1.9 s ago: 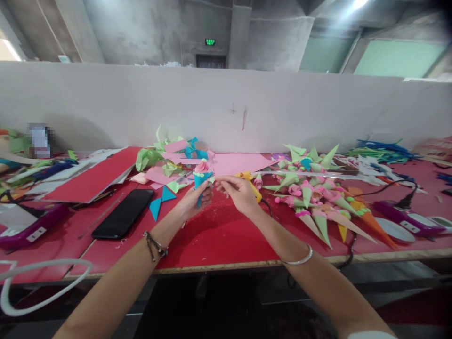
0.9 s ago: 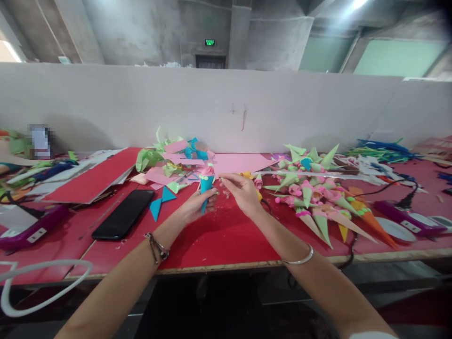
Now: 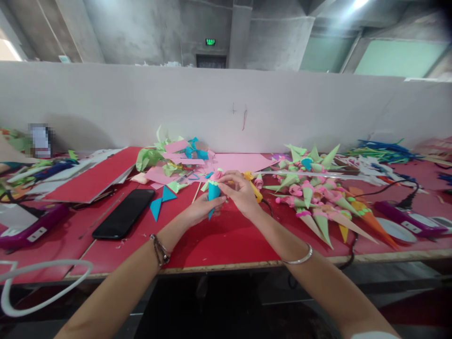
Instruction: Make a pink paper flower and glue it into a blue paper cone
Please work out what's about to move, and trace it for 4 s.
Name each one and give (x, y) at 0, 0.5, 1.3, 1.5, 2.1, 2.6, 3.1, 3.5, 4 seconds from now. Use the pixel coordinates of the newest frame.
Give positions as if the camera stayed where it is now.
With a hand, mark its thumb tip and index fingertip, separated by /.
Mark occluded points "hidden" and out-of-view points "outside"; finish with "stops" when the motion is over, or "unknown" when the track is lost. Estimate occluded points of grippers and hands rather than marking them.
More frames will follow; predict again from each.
blue paper cone with pink flower: (213, 191) (213, 191) (215, 190) (212, 186) (205, 181) (206, 180) (203, 179) (197, 178) (198, 178)
left hand: (228, 198)/(221, 203) (228, 200)/(223, 203) (228, 200)/(221, 205) (224, 193)/(218, 200) (218, 187)/(214, 192) (218, 187)/(213, 193) (213, 183)/(208, 191) stops
right hand: (220, 185)/(219, 184) (219, 185)/(218, 173) (220, 185)/(226, 172) (219, 185)/(223, 171) (219, 187)/(214, 187) (219, 188)/(215, 188) (221, 185)/(218, 186) (224, 180)/(220, 181) (221, 184)/(222, 190)

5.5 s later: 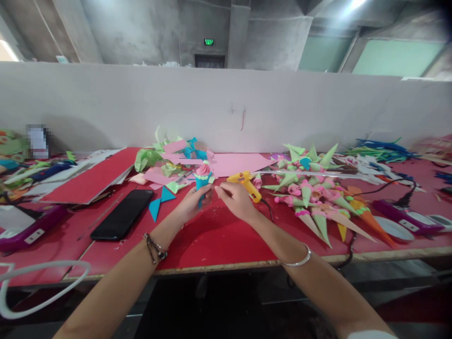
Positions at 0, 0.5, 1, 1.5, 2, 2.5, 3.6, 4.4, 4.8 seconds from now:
blue paper cone with pink flower: (202, 182) (199, 180) (199, 181) (204, 185) (207, 187) (209, 190) (211, 191) (198, 181) (201, 181)
left hand: (213, 186)/(209, 192) (210, 183)/(205, 191) (210, 184)/(206, 192) (214, 192)/(213, 199) (217, 198)/(218, 200) (219, 203)/(219, 203) (225, 203)/(223, 203) (214, 186)/(214, 186) (216, 187)/(214, 192)
right hand: (216, 188)/(220, 200) (221, 183)/(215, 184) (219, 184)/(218, 185) (219, 184)/(217, 182) (219, 184)/(218, 181) (217, 185)/(217, 184) (216, 186)/(215, 180) (215, 189)/(211, 185) (217, 189)/(216, 190)

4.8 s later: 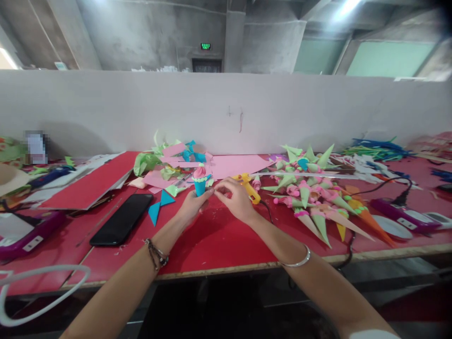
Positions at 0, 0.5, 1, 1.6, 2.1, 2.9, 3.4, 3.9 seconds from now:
blue paper cone with pink flower: (200, 185) (202, 186) (198, 183) (209, 191) stops
left hand: (215, 190)/(213, 195) (215, 191)/(212, 195) (211, 186)/(207, 193) (221, 201)/(216, 204) (222, 202)/(216, 204) (222, 195)/(216, 203) (225, 197)/(217, 208) (224, 199)/(215, 208)

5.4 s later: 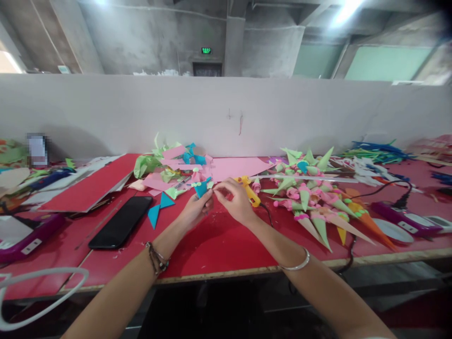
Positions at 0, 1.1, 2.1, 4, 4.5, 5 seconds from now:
blue paper cone with pink flower: (201, 187) (207, 192) (209, 196) stops
left hand: (215, 190)/(209, 200) (222, 196)/(219, 204) (225, 205)/(217, 213) unknown

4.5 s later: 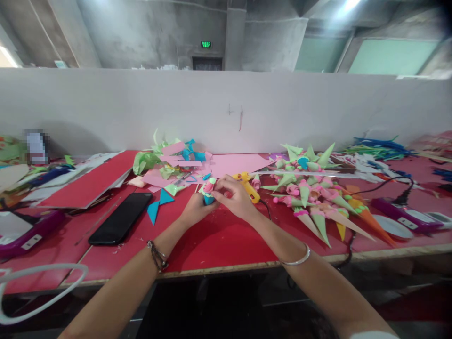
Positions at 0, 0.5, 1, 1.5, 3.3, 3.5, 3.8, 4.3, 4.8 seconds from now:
blue paper cone with pink flower: (208, 195) (207, 194) (207, 195) hidden (183, 178) (184, 184) (184, 193) (175, 189) (175, 189)
clear plastic bag of green clay: (167, 171) (167, 171) (167, 171) (167, 171) (167, 171) (167, 171) (167, 171) (167, 169) (195, 174)
left hand: (219, 203)/(210, 207) (220, 202)/(213, 210) (219, 202)/(219, 200) unknown
right hand: (213, 193)/(215, 195) (214, 191)/(215, 195) (212, 193)/(213, 196) (206, 208)/(204, 187) (209, 201)/(201, 197) (213, 198)/(207, 175) (206, 212)/(209, 220) (205, 213)/(212, 222) (213, 194)/(210, 176)

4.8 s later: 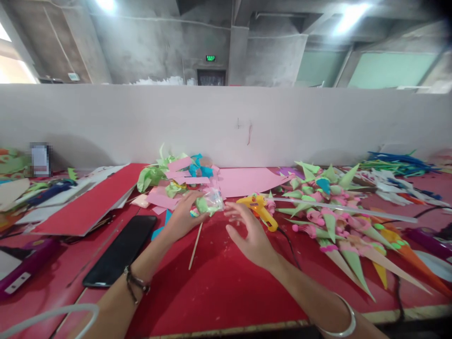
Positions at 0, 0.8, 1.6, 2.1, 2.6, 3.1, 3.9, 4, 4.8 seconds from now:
clear plastic bag of green clay: (208, 202) (212, 211) (219, 219) (222, 225) (219, 223) (194, 203) (178, 191) stops
left hand: (207, 212)/(206, 195) (211, 221)/(215, 203) (215, 211)/(218, 195) (220, 219)/(225, 210) (214, 214)/(219, 211) (188, 194)/(192, 192) (230, 238)/(234, 221) (227, 232)/(231, 220) (223, 223)/(225, 211)
right hand: (230, 227)/(226, 206) (228, 231)/(223, 213) (222, 237)/(216, 226) (219, 240)/(217, 241) (226, 233)/(226, 240) (227, 221)/(228, 225) (222, 224)/(221, 227) (225, 222)/(222, 226) (224, 223)/(221, 216)

